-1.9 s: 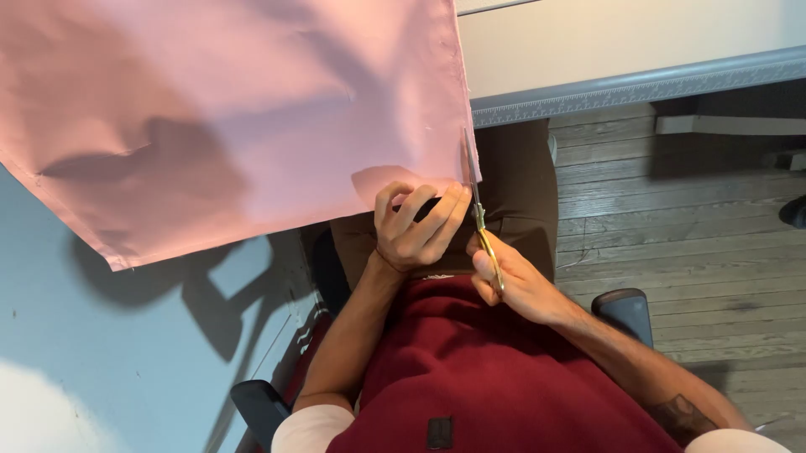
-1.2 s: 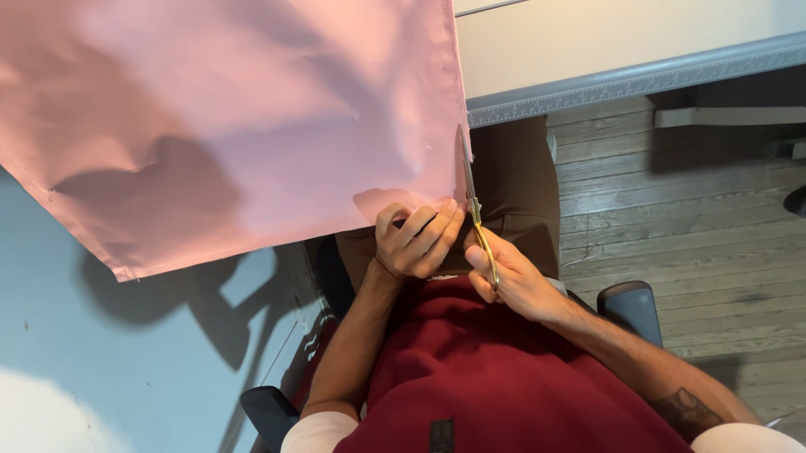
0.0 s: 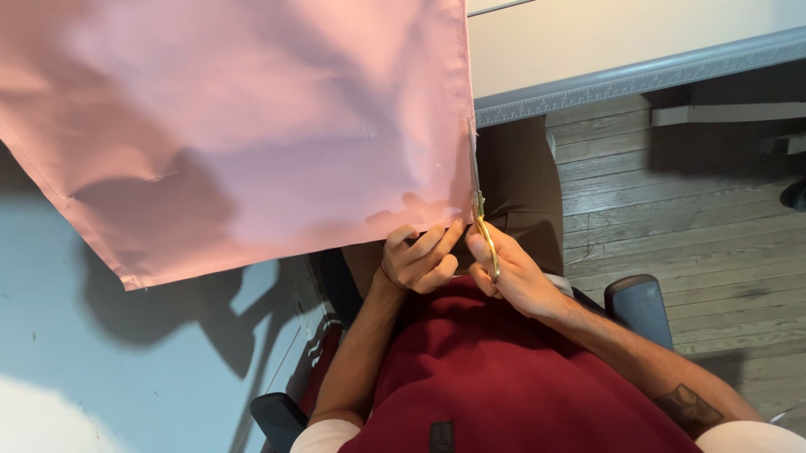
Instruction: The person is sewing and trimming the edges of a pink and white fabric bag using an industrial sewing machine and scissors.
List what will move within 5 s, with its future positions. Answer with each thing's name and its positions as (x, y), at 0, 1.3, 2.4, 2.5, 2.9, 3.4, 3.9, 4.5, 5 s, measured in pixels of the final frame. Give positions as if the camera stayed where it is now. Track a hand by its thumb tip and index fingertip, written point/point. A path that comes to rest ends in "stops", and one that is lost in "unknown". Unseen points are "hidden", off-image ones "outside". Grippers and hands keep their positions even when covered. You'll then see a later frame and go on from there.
pink and white fabric bag: (246, 101) (232, 58) (226, 64) (233, 60) (235, 51) (235, 46) (237, 54) (242, 52) (245, 43)
gold-handled scissors: (477, 204) (465, 172) (458, 167) (462, 162) (462, 151) (463, 146) (465, 138) (465, 127) (476, 98)
left hand: (448, 247)/(437, 263) (444, 185)/(465, 149) (438, 178)/(449, 164) (439, 176)/(451, 163) (439, 180)/(444, 163) (445, 182)/(453, 166) (439, 190)/(448, 179) (441, 192)/(450, 183) (441, 198)/(453, 197)
right hand: (476, 236)/(456, 241) (472, 194)/(445, 208) (464, 197)/(455, 218) (462, 193)/(451, 215) (459, 185)/(444, 200) (459, 178)/(442, 192) (461, 170)/(441, 181) (463, 150)/(445, 166) (482, 125)/(456, 150)

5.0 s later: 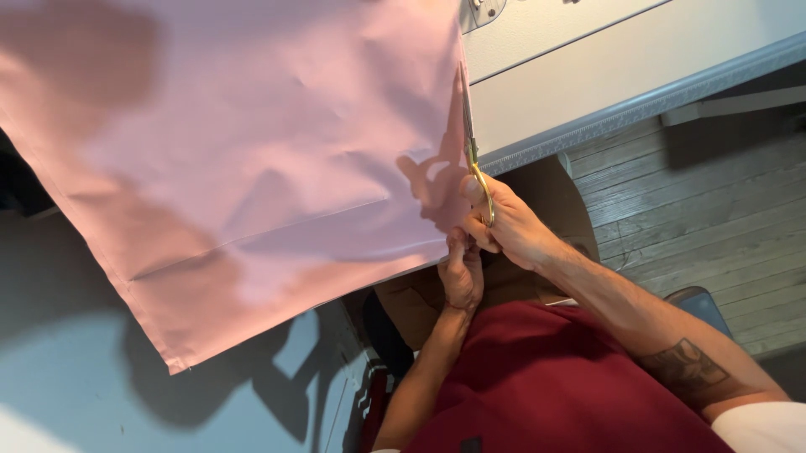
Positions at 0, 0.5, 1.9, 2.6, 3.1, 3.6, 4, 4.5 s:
pink and white fabric bag: (249, 145) (255, 140) (273, 141) (272, 144) (275, 147) (294, 163) (294, 163) (291, 172)
gold-handled scissors: (471, 148) (477, 128) (481, 81) (484, 90) (491, 89) (476, 106) (474, 121) (470, 128)
left hand: (456, 235)/(468, 232) (456, 238)/(462, 218) (458, 249)/(472, 243) (450, 256)/(470, 256) (447, 260)/(468, 261) (467, 375)/(471, 341) (435, 46)/outside outside
right hand: (481, 174)/(461, 198) (485, 156)/(467, 186) (484, 107)/(460, 136) (485, 125)/(461, 149) (492, 113)/(464, 145) (477, 123)/(463, 156) (480, 150)/(464, 175) (467, 172)/(463, 177)

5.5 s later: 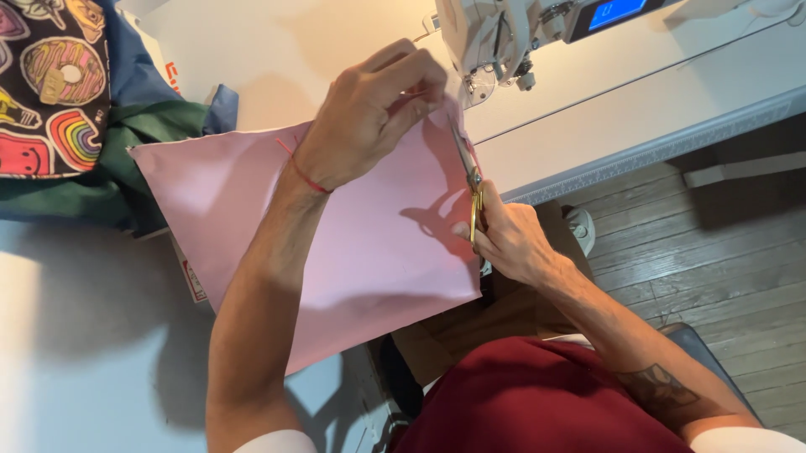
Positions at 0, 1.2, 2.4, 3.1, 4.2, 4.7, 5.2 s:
pink and white fabric bag: (325, 226) (292, 238) (294, 239) (339, 307) outside outside outside
gold-handled scissors: (474, 180) (470, 170) (583, 164) (643, 48) stops
left hand: (434, 105)/(432, 90) (437, 115)/(425, 102) (411, 108)/(404, 90) (190, 221)/(187, 226) outside outside outside
right hand: (454, 229)/(476, 199) (456, 218)/(461, 211) (548, 226)/(565, 199) (636, 102)/(647, 79) outside outside outside

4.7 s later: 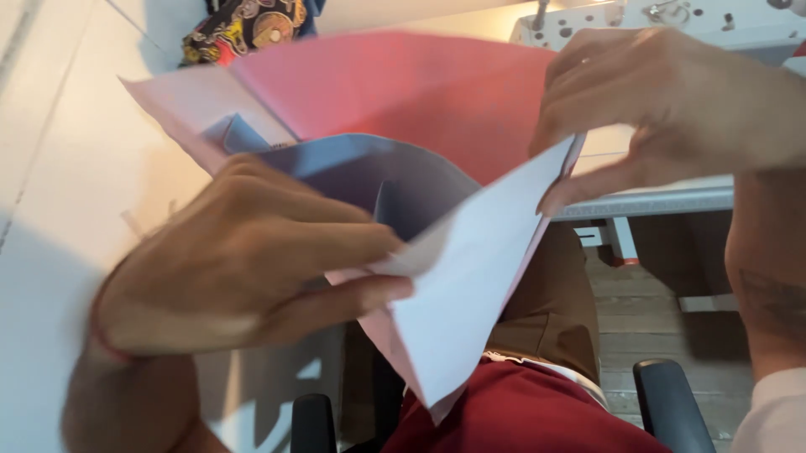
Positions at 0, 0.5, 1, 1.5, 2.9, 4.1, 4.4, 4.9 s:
pink and white fabric bag: (390, 201) (377, 237) (390, 261) (398, 258) (398, 256) (324, 209) (391, 173) (399, 173)
left hand: (404, 300)/(398, 270) (302, 241)/(292, 217) (325, 246)/(326, 243) (354, 257)/(356, 231) (346, 246)/(341, 242) unknown
right hand: (553, 216)/(533, 160) (487, 188)/(496, 161) (498, 214)/(491, 200) (517, 242)/(502, 223) (515, 247)/(520, 235) (474, 177)/(467, 186) (501, 197)/(504, 206) (510, 192)/(510, 186)

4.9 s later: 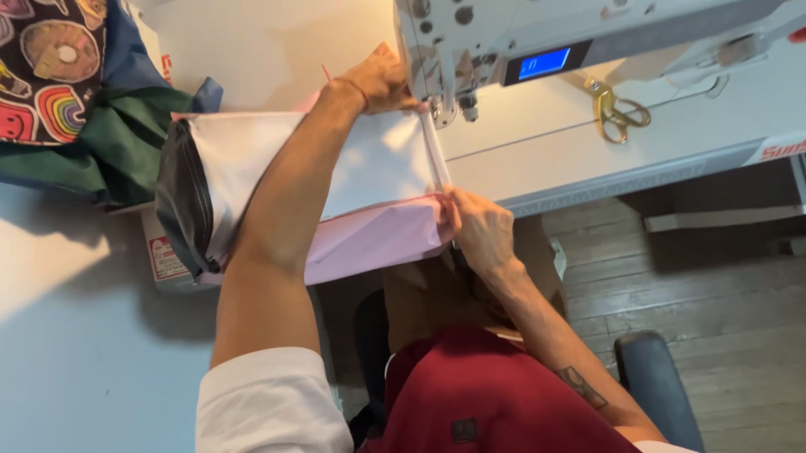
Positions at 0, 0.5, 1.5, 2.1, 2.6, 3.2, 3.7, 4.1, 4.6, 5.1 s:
pink and white fabric bag: (309, 195) (307, 212) (310, 193) (306, 191) (304, 186) (306, 191) (303, 188) (305, 185) (302, 182) (301, 180)
left hand: (427, 112)/(415, 97) (422, 124)/(416, 114) (422, 116)/(410, 111) (422, 115)/(410, 106) (420, 111)/(412, 106) (414, 96)/(412, 87) (416, 91)/(409, 80) (417, 95)/(411, 85) (421, 92)/(420, 83) (402, 69)/(399, 54)
right hand: (449, 204)/(449, 194) (445, 230)/(445, 216) (443, 138)/(460, 128) (443, 124)/(446, 116) (455, 130)/(464, 121) (456, 223)/(444, 186) (456, 220)/(447, 183) (456, 218)/(446, 180) (450, 216)/(440, 177) (448, 214)/(440, 178)

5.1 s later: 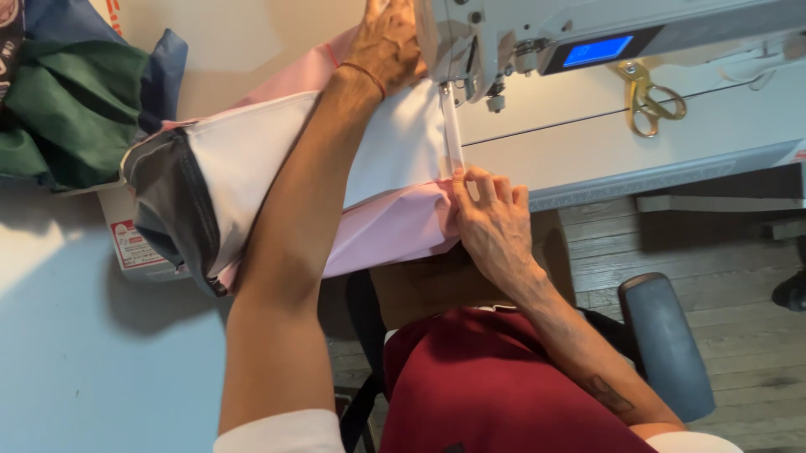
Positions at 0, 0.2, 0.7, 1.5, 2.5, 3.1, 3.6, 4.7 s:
left hand: (413, 38)/(409, 20) (427, 71)/(420, 44) (460, 137)/(443, 90) (458, 138)/(455, 104) (458, 135)/(457, 104) (461, 134)/(457, 103) (459, 133)/(456, 99) (448, 117)/(435, 75)
right hand: (468, 209)/(460, 168) (466, 207)/(462, 170) (468, 201)/(464, 169) (507, 64)/(513, 62) (682, 102)/(687, 80) (676, 97)/(685, 73) (546, 164)/(560, 141) (457, 170)/(458, 147)

